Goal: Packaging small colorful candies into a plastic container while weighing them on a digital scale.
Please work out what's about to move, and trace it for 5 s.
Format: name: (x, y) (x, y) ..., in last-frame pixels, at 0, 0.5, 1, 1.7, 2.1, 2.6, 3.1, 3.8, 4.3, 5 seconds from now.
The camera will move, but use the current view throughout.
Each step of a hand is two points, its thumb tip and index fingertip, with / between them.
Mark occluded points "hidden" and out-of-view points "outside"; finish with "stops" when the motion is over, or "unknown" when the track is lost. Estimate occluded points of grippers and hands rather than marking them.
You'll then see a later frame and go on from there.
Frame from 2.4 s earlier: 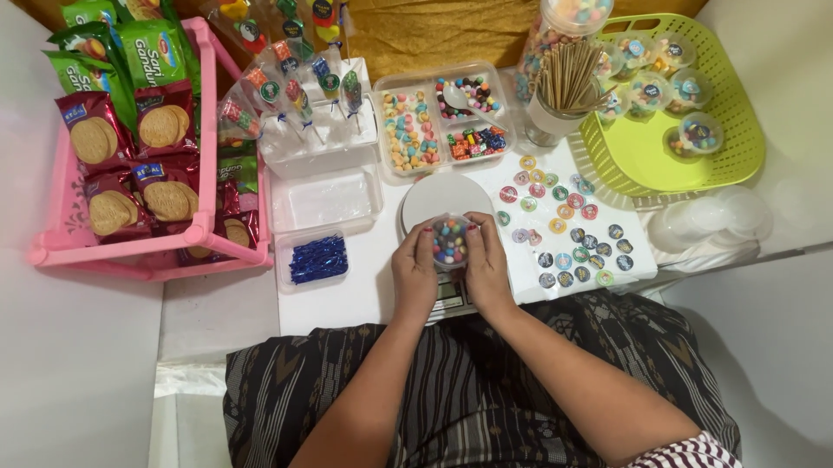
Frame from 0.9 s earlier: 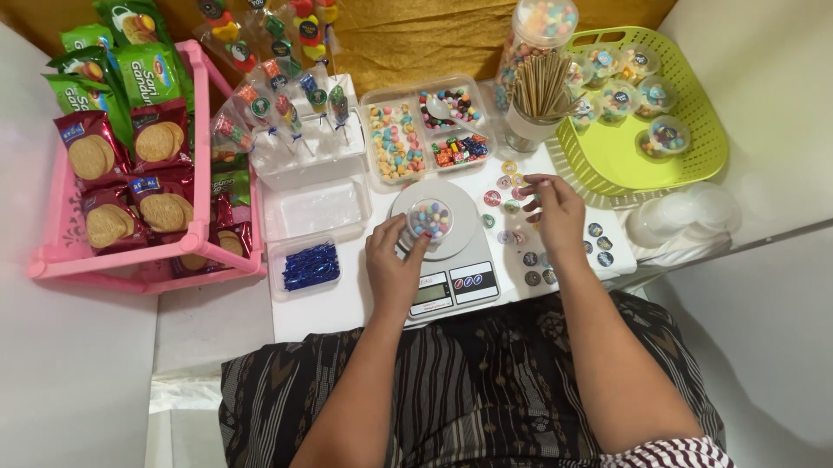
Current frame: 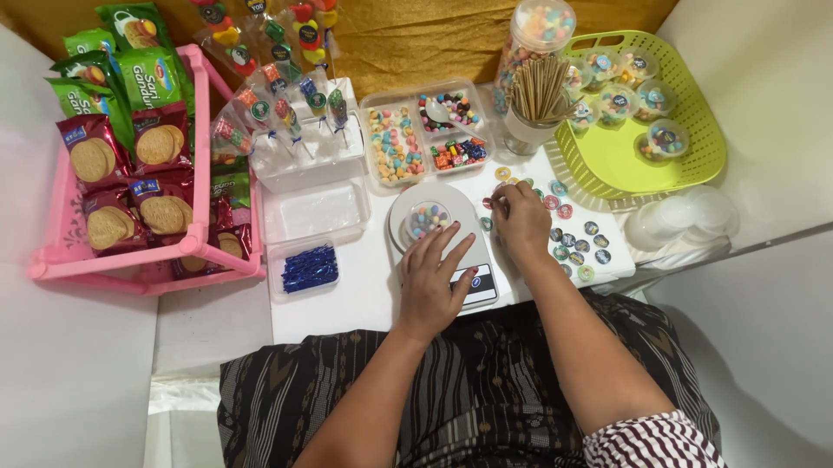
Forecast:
clear lidded cup of pastel candies: (427, 221) (427, 221) (427, 224) (438, 232) (441, 233) (437, 238) (432, 236) (436, 238) (439, 229) (613, 151)
round pink sticker: (489, 203) (491, 201) (481, 205) (444, 229) (441, 231) (436, 234) (431, 237) (435, 238) (439, 232) (612, 150)
left hand: (476, 266)/(475, 235) (474, 263)/(471, 233) (436, 240)/(401, 208) (451, 255)/(427, 210) (451, 255)/(428, 212) (437, 246)/(429, 219) (428, 243)/(419, 219) (428, 236)/(424, 225) (432, 242)/(422, 217) (429, 239)/(426, 210)
right hand: (497, 205)/(495, 200) (500, 208)/(500, 205) (488, 211)/(484, 202) (450, 229)/(448, 222) (446, 226)/(461, 198) (439, 234)/(443, 217) (434, 248)/(435, 212) (450, 229)/(439, 216) (446, 234)/(445, 208) (623, 153)/(632, 134)

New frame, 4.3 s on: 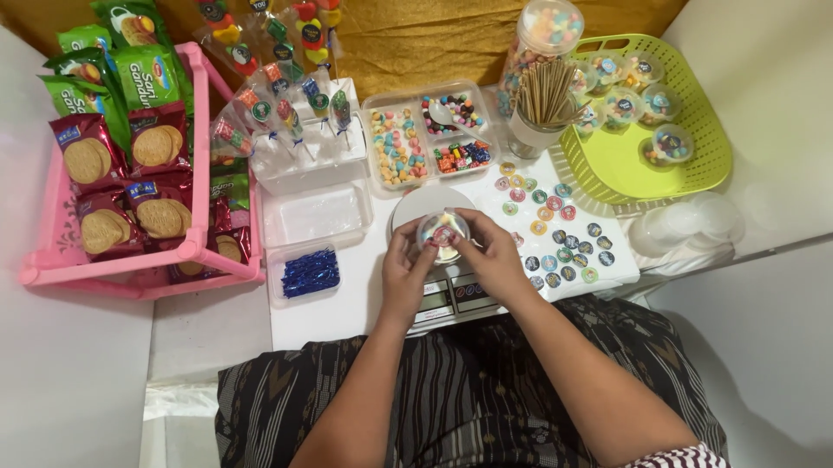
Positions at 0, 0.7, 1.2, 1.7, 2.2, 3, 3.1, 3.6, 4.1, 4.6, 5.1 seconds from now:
clear lidded cup of pastel candies: (444, 234) (618, 154) (633, 150) (644, 143) stops
round pink sticker: (444, 237) (617, 153) (631, 147) (647, 139) stops
clear plastic cup with hinged lid: hidden hidden hidden hidden (733, 202) (444, 240) (437, 239) stops
left hand: (437, 246)/(426, 221) (433, 244)/(430, 214) (437, 245)/(432, 216) (438, 246)/(435, 219) (436, 244)/(435, 220) (465, 260)/(431, 214) (463, 256)/(423, 212) stops
right hand: (450, 238)/(449, 211) (628, 156)/(638, 137) (626, 169)/(623, 152) (663, 214)/(695, 199) (731, 211)/(750, 179) (466, 223)/(457, 211) (481, 187)/(482, 168) (463, 130)/(464, 111) (479, 100)/(471, 107) (489, 111)/(476, 114) (498, 122)/(489, 111)

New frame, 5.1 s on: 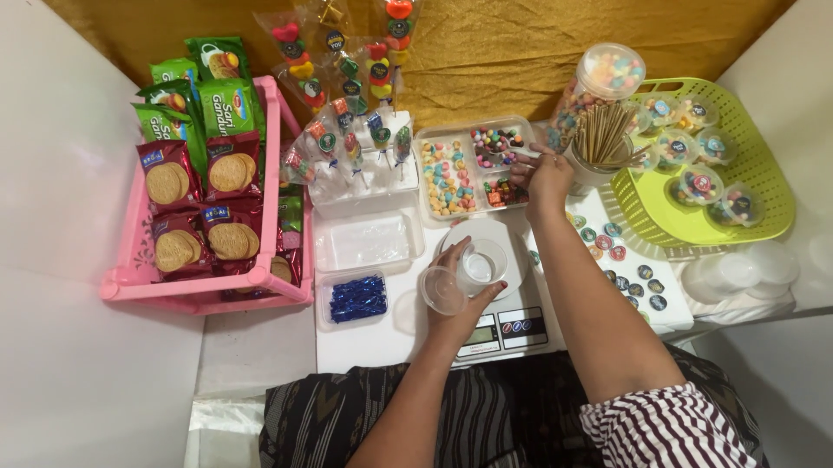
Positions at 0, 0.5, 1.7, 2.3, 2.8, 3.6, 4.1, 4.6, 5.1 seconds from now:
small clear plastic spoon: (510, 151) (521, 153) (513, 268) (510, 287) (502, 282) (502, 288) (500, 283) (508, 280) (513, 283)
right hand: (543, 157)/(535, 146) (561, 170)/(549, 155) (538, 269)/(522, 263) (532, 295)/(519, 289) (520, 286)/(507, 281) (521, 288)/(507, 281) (518, 287)/(504, 282) (525, 282)/(511, 276) (531, 285)/(521, 282)

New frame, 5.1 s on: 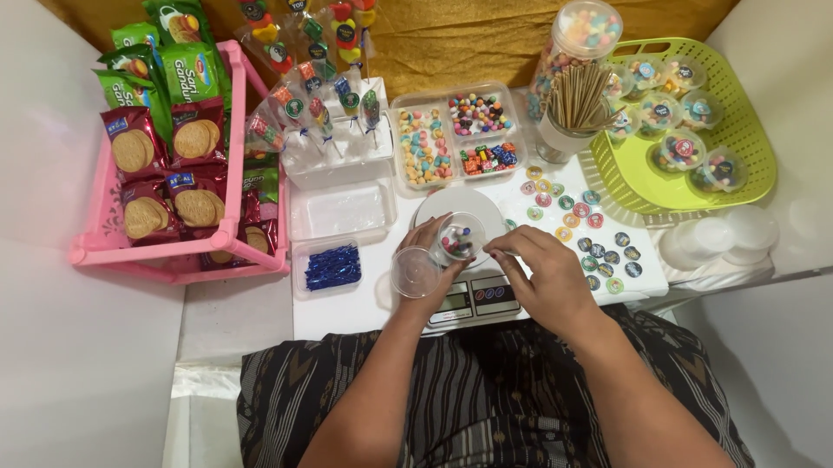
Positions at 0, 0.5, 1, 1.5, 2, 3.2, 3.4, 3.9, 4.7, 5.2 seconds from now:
small clear plastic spoon: (478, 248) (475, 252) (465, 253) (467, 253) (466, 245) (504, 139) (496, 119) (496, 122) (498, 124) (485, 221)
right hand: (496, 251)/(486, 247) (492, 257)/(479, 254) (482, 254)/(469, 251) (483, 258)/(473, 255) (483, 252)/(469, 248) (525, 147)/(511, 136) (506, 125)/(500, 119) (505, 120)/(489, 116) (532, 133)/(517, 122) (531, 216)/(510, 211)

